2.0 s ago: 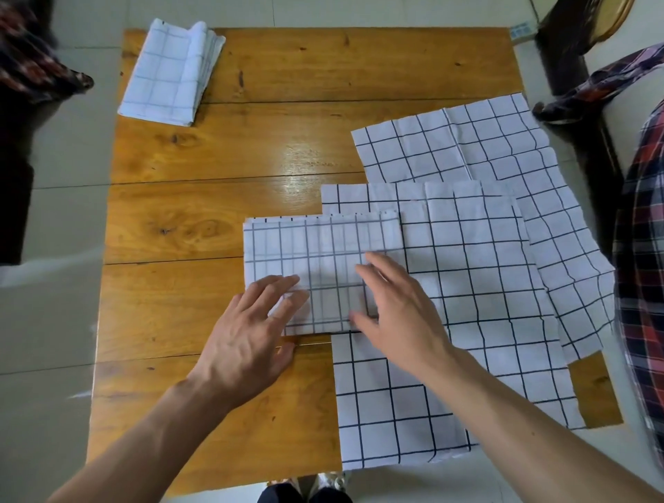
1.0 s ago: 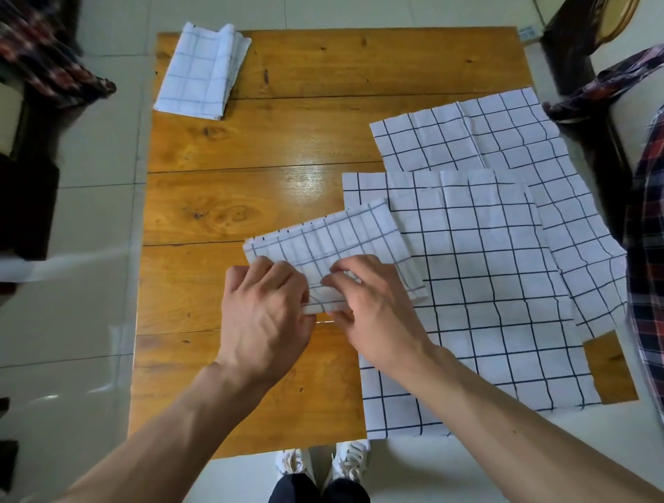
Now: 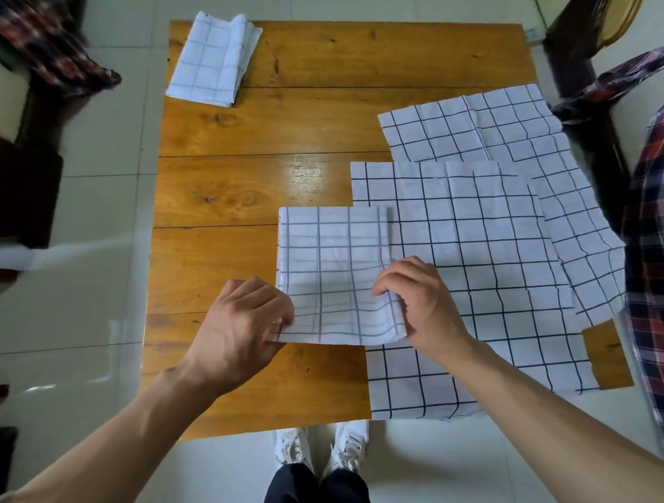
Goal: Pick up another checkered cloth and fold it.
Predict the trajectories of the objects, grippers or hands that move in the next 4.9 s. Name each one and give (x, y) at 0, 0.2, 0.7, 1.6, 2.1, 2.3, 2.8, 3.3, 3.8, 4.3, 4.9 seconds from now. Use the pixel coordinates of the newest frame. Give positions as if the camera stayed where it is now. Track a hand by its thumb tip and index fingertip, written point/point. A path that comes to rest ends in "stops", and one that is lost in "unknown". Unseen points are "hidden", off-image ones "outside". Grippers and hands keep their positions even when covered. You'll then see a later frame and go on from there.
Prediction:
white checkered cloth: (336, 274) (339, 275) (339, 270) (337, 241) (338, 237) (337, 237) (331, 237) (335, 237) (334, 229) (337, 237) (337, 238)
left hand: (288, 326)/(285, 324) (293, 344)/(295, 329) (282, 312)/(292, 301) (292, 262)/(269, 229) (291, 255)/(279, 241) (290, 258)/(284, 253) (293, 258)/(295, 245) (291, 257)/(294, 252) (343, 253)/(343, 222) (296, 261)/(304, 227) (296, 268)/(308, 251)
right hand: (383, 312)/(379, 296) (389, 330)/(383, 297) (401, 306)/(390, 284) (399, 264)/(396, 263) (397, 254)/(402, 247) (395, 252)/(404, 250) (330, 269)/(339, 231) (354, 258)/(364, 212) (351, 263)/(363, 213) (372, 266)/(371, 210) (369, 278)/(361, 229)

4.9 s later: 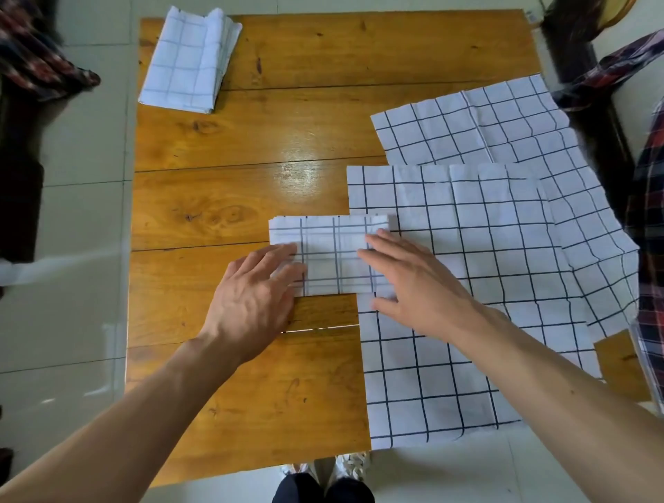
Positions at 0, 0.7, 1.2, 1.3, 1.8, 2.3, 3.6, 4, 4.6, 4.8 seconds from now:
white checkered cloth: (331, 255) (332, 252) (340, 281) (336, 287) hidden hidden hidden hidden hidden hidden
left hand: (288, 290)/(300, 270) (286, 286)/(292, 275) (270, 276)/(271, 269) (246, 282)/(245, 275) unknown
right hand: (367, 298)/(356, 245) (358, 307)/(357, 252) (388, 278)/(388, 274) (403, 281)/(407, 280) unknown

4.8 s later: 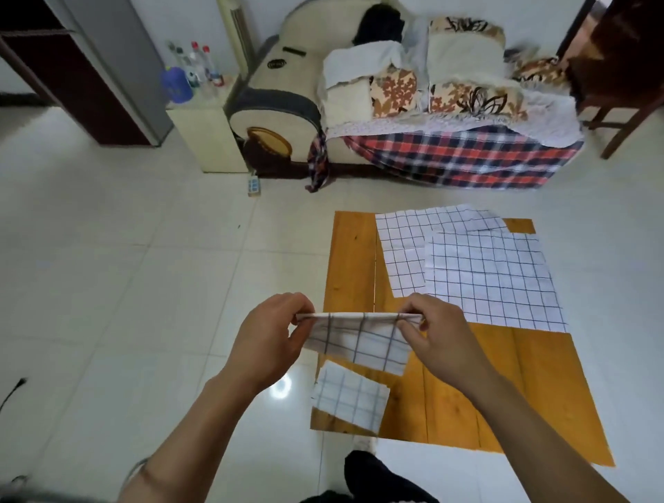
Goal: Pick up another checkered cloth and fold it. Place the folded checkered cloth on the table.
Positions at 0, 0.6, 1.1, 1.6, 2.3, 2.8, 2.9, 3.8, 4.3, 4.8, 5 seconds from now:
white checkered cloth: (358, 339) (344, 332) (351, 339) (352, 332) stops
left hand: (311, 320)/(314, 321) (308, 304)/(309, 305) (325, 309)/(325, 310) (327, 285)/(329, 280) (391, 297)/(399, 288) outside outside outside outside outside outside
right hand: (396, 323)/(396, 323) (377, 317)/(377, 313) (381, 324)/(385, 313) (376, 303)/(382, 289) (461, 335)/(491, 315) outside outside outside outside outside outside

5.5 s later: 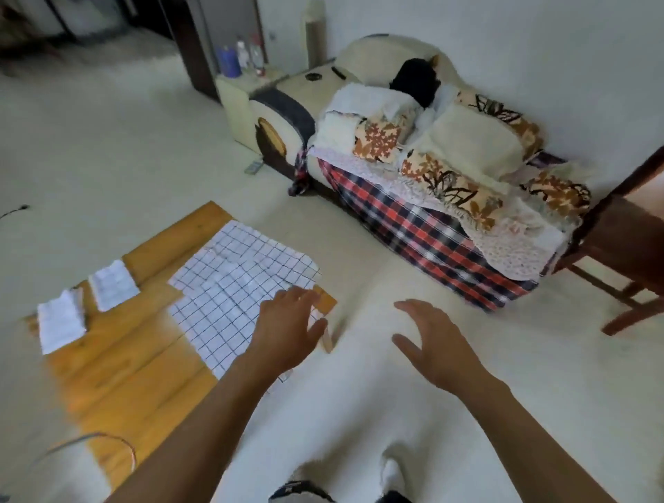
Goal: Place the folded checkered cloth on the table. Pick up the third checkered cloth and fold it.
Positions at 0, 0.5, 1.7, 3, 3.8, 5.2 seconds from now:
white checkered cloth: (230, 316) (230, 316) (230, 316) (236, 313) (221, 296) (221, 300)
left hand: (327, 318)/(321, 297) (262, 374)/(241, 354) (288, 403)/(264, 379) (230, 362)/(229, 364) (177, 304)/(179, 305) (187, 323)/(179, 316)
right hand: (393, 332)/(396, 301) (341, 320)/(328, 298) (308, 373)/(290, 349) (288, 318)/(285, 318) (243, 266)/(243, 266) (243, 276)/(237, 272)

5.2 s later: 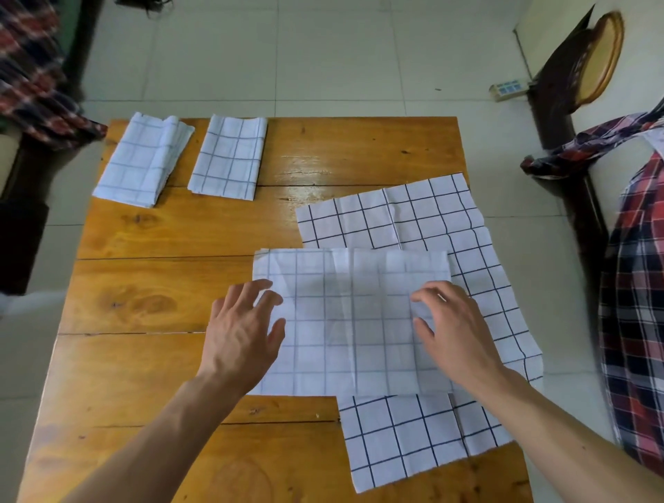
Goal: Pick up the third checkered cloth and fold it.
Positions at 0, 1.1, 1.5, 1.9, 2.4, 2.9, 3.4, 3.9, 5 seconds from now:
white checkered cloth: (351, 322) (351, 322) (350, 321) (351, 324) (352, 325) (352, 325) (351, 321) (366, 328) (321, 350)
left hand: (277, 328)/(275, 306) (350, 393)/(344, 359) (346, 393)/(340, 359) (298, 386)/(302, 350) (284, 399)/(289, 363) (262, 404)/(295, 370) (280, 382)/(279, 379) (322, 426)/(300, 374) (255, 440)/(249, 449)
right hand: (418, 324)/(414, 305) (389, 377)/(400, 342) (390, 386)/(400, 335) (441, 391)/(443, 350) (425, 388)/(417, 352) (387, 395)/(392, 356) (360, 407)/(372, 356) (370, 395)/(361, 384) (392, 404)/(373, 391)

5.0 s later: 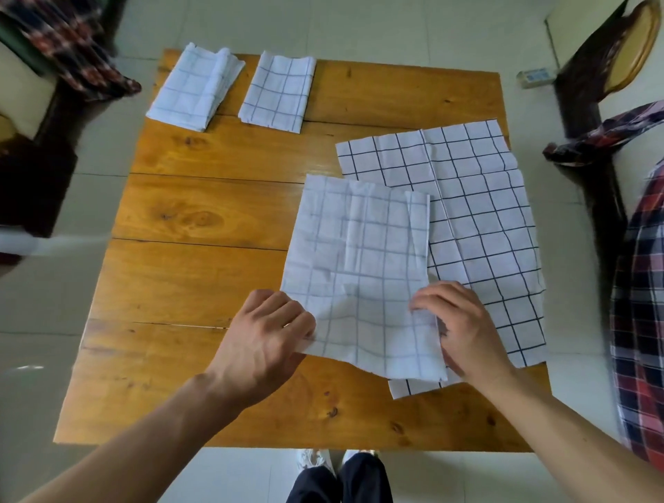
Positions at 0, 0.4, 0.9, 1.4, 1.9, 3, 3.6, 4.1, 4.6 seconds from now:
white checkered cloth: (361, 275) (357, 283) (356, 285) (359, 249) (363, 232) stops
left hand: (306, 332)/(302, 336) (303, 350)/(303, 352) (295, 303)/(294, 288) (295, 266)/(292, 267) (310, 249)/(298, 240) (304, 250)/(305, 239) (327, 256)/(325, 237) (356, 267)/(356, 241) (322, 261)/(334, 235)
right hand: (430, 322)/(414, 306) (435, 314)/(407, 291) (430, 307)/(409, 288) (429, 298)/(421, 285) (429, 270)/(429, 271) (373, 257)/(381, 229) (387, 270)/(404, 223) (386, 272)/(406, 220) (389, 275)/(420, 201)

